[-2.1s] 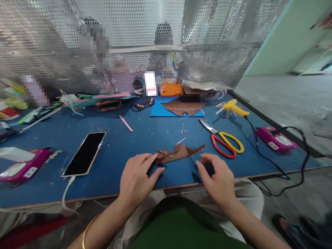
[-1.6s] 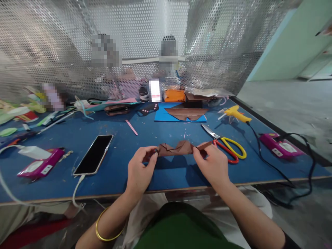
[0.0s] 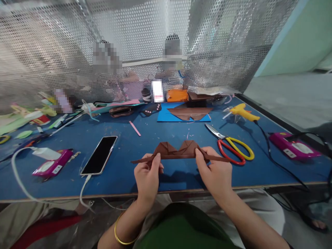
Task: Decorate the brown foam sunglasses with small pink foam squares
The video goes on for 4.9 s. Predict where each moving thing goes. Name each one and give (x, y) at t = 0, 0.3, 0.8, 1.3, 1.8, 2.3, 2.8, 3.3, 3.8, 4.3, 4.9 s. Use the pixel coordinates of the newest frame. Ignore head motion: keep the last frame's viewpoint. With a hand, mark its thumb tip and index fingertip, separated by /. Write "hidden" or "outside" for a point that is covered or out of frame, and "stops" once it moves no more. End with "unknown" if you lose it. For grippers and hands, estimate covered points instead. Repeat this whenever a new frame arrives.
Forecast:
brown foam sunglasses: (176, 151) (181, 154) (177, 148) (179, 150) (176, 150) (176, 148) (173, 144) (169, 149) stops
pink foam strip: (135, 128) (135, 128) (135, 128) (135, 128) (135, 128) (135, 128) (135, 128) (135, 128) (138, 134) (143, 122) (199, 181)
left hand: (159, 154)/(161, 169) (167, 160)/(160, 150) (153, 146)/(157, 151) (156, 143)/(156, 151) (154, 143)/(156, 148) (157, 146)/(157, 140) (154, 147)/(154, 149) (143, 142)/(146, 135) (136, 135)/(139, 137) (142, 120)/(143, 121) (184, 153)/(185, 156)
right hand: (198, 151)/(197, 156) (200, 148)/(200, 155) (206, 140)/(198, 149) (198, 141)/(197, 140) (191, 142)/(192, 142) (192, 138)/(188, 136) (194, 139)/(191, 136) (193, 142)/(193, 134) (195, 146)/(194, 141) (195, 146)/(192, 142) (186, 157)/(185, 155)

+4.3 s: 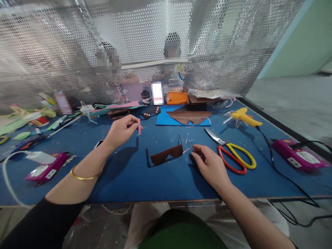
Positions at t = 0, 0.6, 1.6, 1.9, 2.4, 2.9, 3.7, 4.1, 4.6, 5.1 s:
brown foam sunglasses: (167, 154) (167, 154) (167, 154) (167, 154) (167, 154) (176, 151) (167, 144) (176, 133) (177, 124) (173, 124)
pink foam strip: (140, 127) (196, 197) (202, 196) (205, 193) (193, 167) (197, 155) (216, 152) stops
left hand: (139, 124)/(141, 126) (182, 162)/(182, 165) (189, 181)/(185, 174) (188, 180)/(183, 179) (187, 166)/(186, 167) (176, 152)/(174, 153) (170, 138)/(173, 138) (149, 121)/(155, 124) (168, 134)/(167, 141) (154, 124)/(157, 125)
right hand: (194, 153)/(191, 148) (184, 166)/(183, 164) (193, 160)/(190, 159) (193, 161)/(189, 161) (192, 169)/(189, 169) (203, 153)/(199, 156) (177, 135)/(177, 140) (188, 125)/(189, 127) (190, 125)/(193, 127) (185, 127)/(188, 130)

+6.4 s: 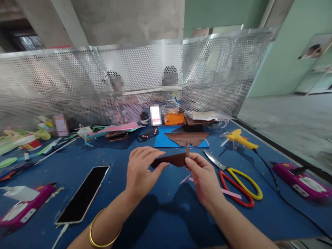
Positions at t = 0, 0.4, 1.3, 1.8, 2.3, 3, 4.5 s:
brown foam sunglasses: (171, 160) (169, 162) (170, 168) (167, 156) (176, 167) (169, 167) (170, 167)
yellow hot glue gun: (241, 139) (241, 139) (241, 139) (241, 139) (237, 135) (267, 135) (206, 183)
left hand: (165, 159)/(164, 154) (161, 161)/(167, 160) (168, 166)/(171, 166) (165, 157)/(168, 158) (182, 156)/(182, 154) (175, 154)/(177, 154) (177, 156)/(182, 153)
right hand: (185, 158)/(184, 158) (183, 163)/(184, 153) (180, 167)/(179, 158) (218, 144)/(217, 136) (233, 141)/(236, 137) (248, 141)/(241, 134) (195, 183)/(195, 180)

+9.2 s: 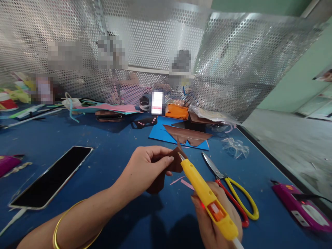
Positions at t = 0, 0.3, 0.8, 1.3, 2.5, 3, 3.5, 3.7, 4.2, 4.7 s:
yellow hot glue gun: (207, 196) (212, 200) (210, 197) (208, 196) (210, 197) (211, 197) (221, 203) (224, 203) (218, 204) (210, 201)
left hand: (176, 158)/(182, 154) (176, 159)/(181, 156) (176, 159)/(181, 154) (176, 159)/(182, 154) (175, 158)/(182, 155) (175, 158)/(181, 157) (175, 158)/(179, 156) (176, 158)/(180, 156) (174, 153)/(175, 149) (173, 155)/(177, 152)
right hand: (195, 196)/(195, 193) (196, 198)/(195, 192) (198, 196)/(196, 190) (196, 196)/(195, 192) (196, 196)/(195, 192) (197, 195)/(196, 193) (203, 199)/(198, 195) (206, 199)/(201, 193) (204, 201)/(199, 192) (196, 199)/(194, 192)

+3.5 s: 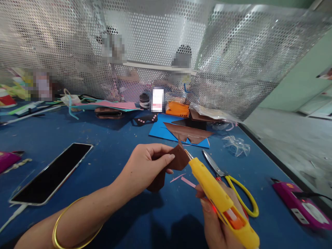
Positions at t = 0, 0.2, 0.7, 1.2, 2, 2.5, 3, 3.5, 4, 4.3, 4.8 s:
brown foam sunglasses: (167, 167) (167, 167) (164, 162) (165, 162) (163, 160) (164, 161) (163, 159) (143, 144) (134, 146) stops
yellow hot glue gun: (222, 201) (225, 201) (220, 202) (211, 199) (256, 162) (239, 138) (237, 141) (243, 145) stops
long translucent glue stick: hidden hidden hidden hidden hidden hidden hidden (202, 130) (196, 130) (215, 114) (185, 102)
left hand: (176, 155)/(180, 154) (177, 155)/(180, 153) (175, 151)/(176, 146) (174, 153)/(177, 150) (175, 148)/(173, 144) (177, 151)/(175, 146) (175, 149)/(174, 144) (154, 133)/(150, 126) (143, 132)/(142, 127) (143, 132)/(144, 128) (145, 133)/(145, 129)
right hand: (204, 197)/(199, 192) (207, 197)/(202, 190) (205, 199)/(199, 190) (196, 197)/(194, 189) (243, 168)/(235, 162) (237, 144)/(241, 143) (236, 147)/(244, 144) (228, 151)/(227, 149) (204, 135)/(205, 130) (220, 115)/(219, 117) (186, 100)/(187, 93)

